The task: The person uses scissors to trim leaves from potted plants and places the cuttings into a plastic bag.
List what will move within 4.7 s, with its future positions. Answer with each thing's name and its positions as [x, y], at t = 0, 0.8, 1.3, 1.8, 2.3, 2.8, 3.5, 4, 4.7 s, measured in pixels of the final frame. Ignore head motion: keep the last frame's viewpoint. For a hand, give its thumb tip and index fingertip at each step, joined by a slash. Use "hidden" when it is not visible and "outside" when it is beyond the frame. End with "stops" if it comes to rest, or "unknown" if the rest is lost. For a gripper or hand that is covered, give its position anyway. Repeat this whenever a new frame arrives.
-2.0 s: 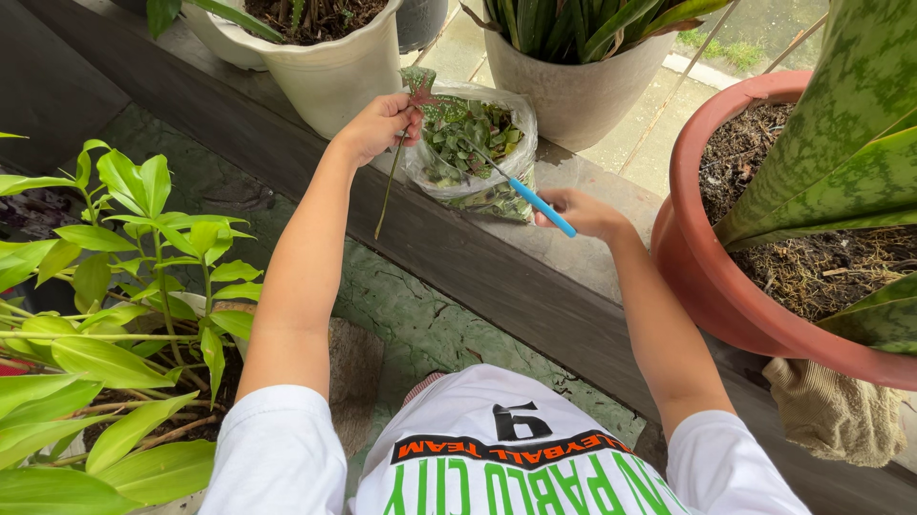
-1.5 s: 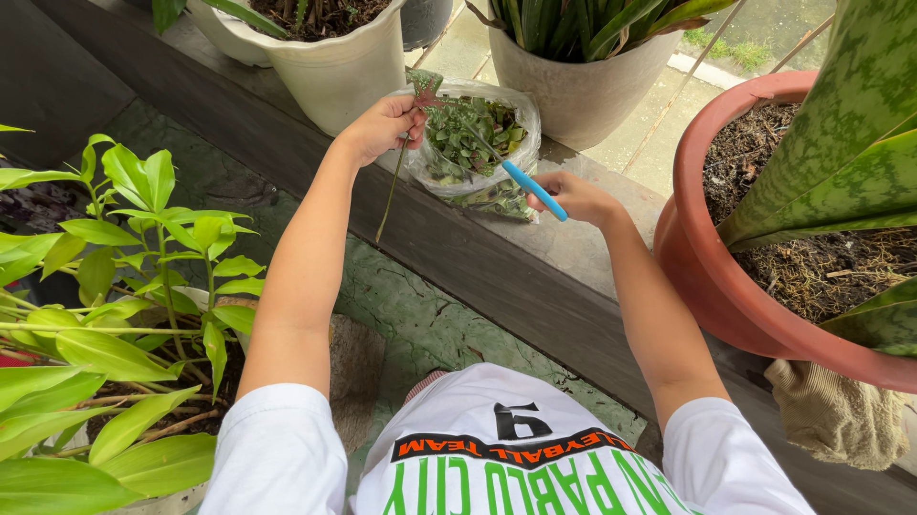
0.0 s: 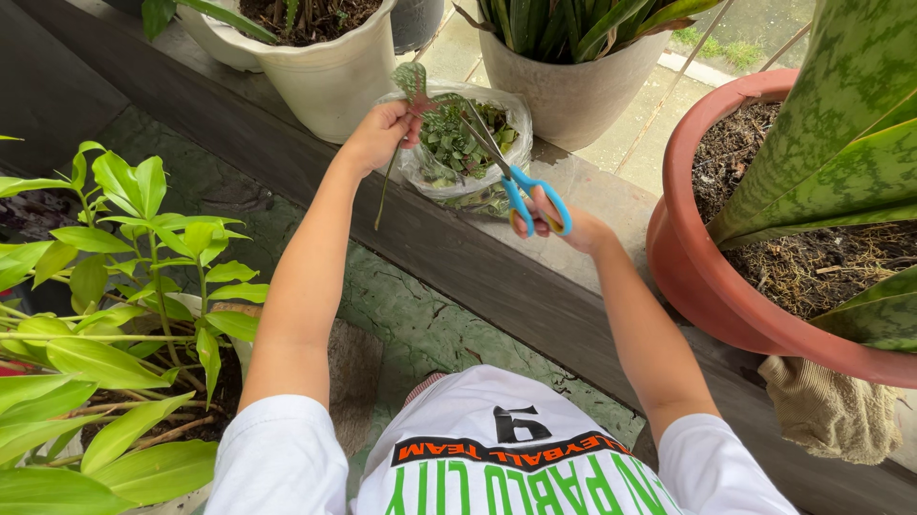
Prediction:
blue-handled scissors: [509, 173] [469, 176] [474, 185] [477, 189] [464, 179] [488, 185] [486, 176] [469, 172] [469, 164]
long-stemmed patterned leaf: [400, 134] [405, 141] [411, 129] [411, 123] [422, 129] [410, 121] [396, 141] [394, 132] [392, 124]
left hand: [414, 120]/[421, 126] [414, 142]/[426, 142] [417, 125]/[418, 141] [419, 121]/[427, 131] [433, 136]/[439, 143] [417, 126]/[421, 125] [394, 140]/[397, 141] [395, 134]/[399, 136] [385, 129]/[388, 131]
right hand: [543, 187]/[529, 234] [496, 195]/[485, 232] [500, 205]/[487, 244] [504, 206]/[480, 248] [478, 201]/[474, 237] [519, 196]/[492, 242] [512, 195]/[492, 235] [482, 189]/[481, 226] [490, 175]/[476, 214]

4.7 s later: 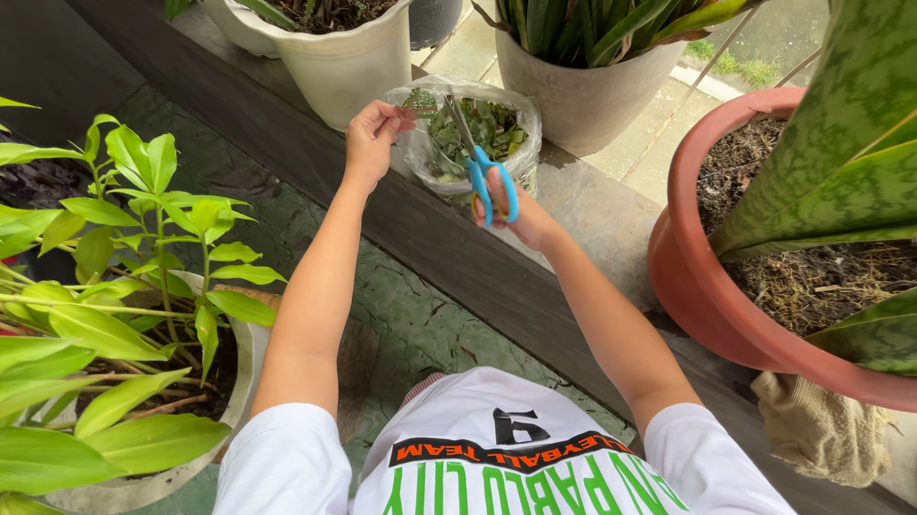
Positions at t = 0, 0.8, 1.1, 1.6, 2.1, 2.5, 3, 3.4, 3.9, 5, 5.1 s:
blue-handled scissors: [477, 156] [493, 180] [492, 174] [494, 180] [488, 179] [487, 175] [489, 161] [490, 159] [478, 163] stops
long-stemmed patterned leaf: [403, 113] [422, 127] [435, 133] [442, 131] [440, 134] [364, 197] [405, 181] [394, 140] [391, 138] [405, 138] [407, 134]
left hand: [396, 118]/[399, 120] [418, 129]/[422, 133] [430, 134]/[435, 135] [440, 131]/[442, 132] [444, 131]/[443, 133] [438, 123]/[438, 124] [442, 139]/[439, 135] [396, 136]/[396, 137] [395, 130]/[394, 132] [410, 132]/[409, 136] [409, 132]/[409, 136]
right hand: [497, 168]/[482, 206] [519, 189]/[502, 240] [509, 188]/[507, 228] [515, 197]/[505, 237] [505, 194]/[498, 239] [493, 202]/[503, 233] [492, 187]/[505, 219] [497, 180]/[506, 215] [490, 182]/[492, 221] [488, 184]/[500, 218] [491, 192]/[496, 227]

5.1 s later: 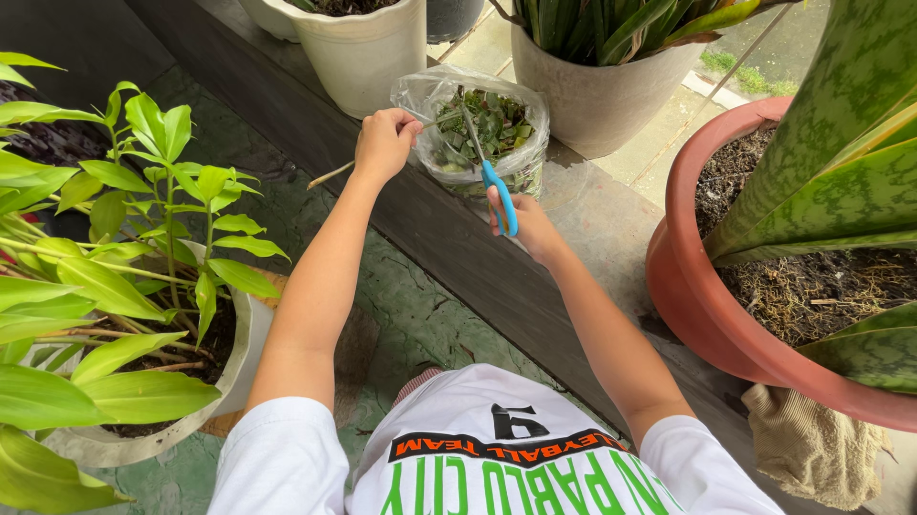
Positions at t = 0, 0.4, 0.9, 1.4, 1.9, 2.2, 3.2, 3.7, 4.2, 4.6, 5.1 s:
blue-handled scissors: [486, 164] [482, 161] [474, 171] [488, 161] [479, 155] [479, 154] [478, 157] [472, 139] [476, 158] [483, 152] [491, 172]
long-stemmed patterned leaf: [415, 126] [420, 125] [423, 124] [414, 121] [420, 123] [421, 120] [413, 115] [426, 119] [414, 109] [438, 126] [431, 119]
left hand: [417, 123]/[417, 128] [431, 121]/[429, 126] [432, 118]/[433, 121] [415, 120]/[416, 120] [422, 119]/[422, 121] [422, 118]/[422, 119] [411, 118]/[411, 115] [424, 117]/[427, 114] [406, 114]/[404, 115] [434, 128]/[432, 125] [425, 122]/[423, 121]
right hand: [492, 189]/[495, 225] [489, 185]/[493, 223] [481, 196]/[482, 229] [491, 183]/[499, 216] [483, 175]/[484, 214] [481, 177]/[491, 213] [481, 178]/[491, 214] [477, 154]/[485, 195] [485, 179]/[486, 218] [487, 171]/[495, 210] [499, 197]/[505, 227]

